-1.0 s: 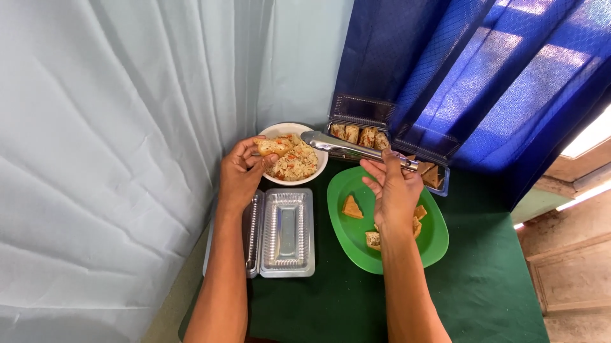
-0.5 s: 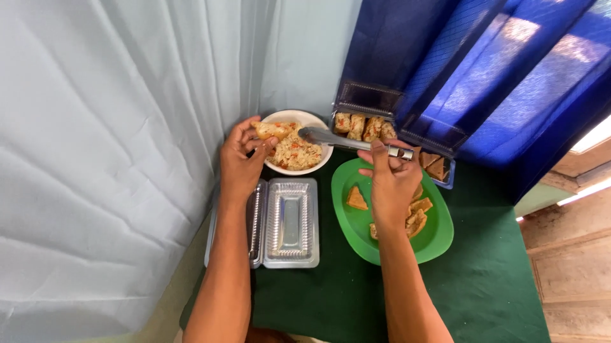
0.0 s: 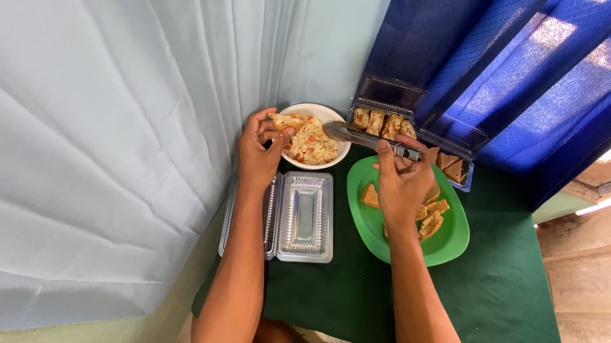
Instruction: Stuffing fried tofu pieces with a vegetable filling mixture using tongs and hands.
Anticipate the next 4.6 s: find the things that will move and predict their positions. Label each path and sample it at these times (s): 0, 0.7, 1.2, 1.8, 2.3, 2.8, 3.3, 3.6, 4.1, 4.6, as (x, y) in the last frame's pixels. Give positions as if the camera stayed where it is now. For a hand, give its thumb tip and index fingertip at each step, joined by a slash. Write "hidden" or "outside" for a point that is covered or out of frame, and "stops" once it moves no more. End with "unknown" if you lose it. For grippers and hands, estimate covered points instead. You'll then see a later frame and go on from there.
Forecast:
metal tongs: (370, 141) (351, 137) (350, 134) (374, 134) (367, 134) (366, 137) (353, 135) (377, 134) (370, 129) (365, 133)
left hand: (293, 128)/(276, 110) (293, 127)/(275, 110) (293, 126)/(275, 109) (296, 135)/(283, 113) (293, 132)/(280, 111) (290, 127)/(274, 110) (291, 127)/(274, 110) (292, 131)/(278, 114) (298, 133)/(284, 115) (301, 135)/(288, 116)
right hand: (383, 143)/(393, 140) (361, 136)/(372, 137) (361, 135)/(372, 134) (402, 134)/(409, 131) (390, 140)/(402, 133) (381, 137)/(394, 134) (363, 136)/(375, 132) (401, 134)/(410, 130) (400, 132)/(411, 128) (399, 131)/(393, 140)

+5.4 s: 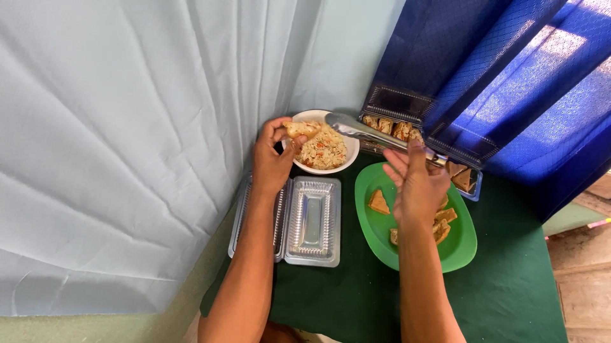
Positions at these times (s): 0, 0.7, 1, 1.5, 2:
metal tongs: (385, 140) (377, 128) (343, 144) (356, 136) (369, 147)
right hand: (415, 142)/(410, 149) (388, 121)/(404, 119) (358, 142)/(364, 146) (361, 137)/(375, 129) (385, 147)/(390, 146)

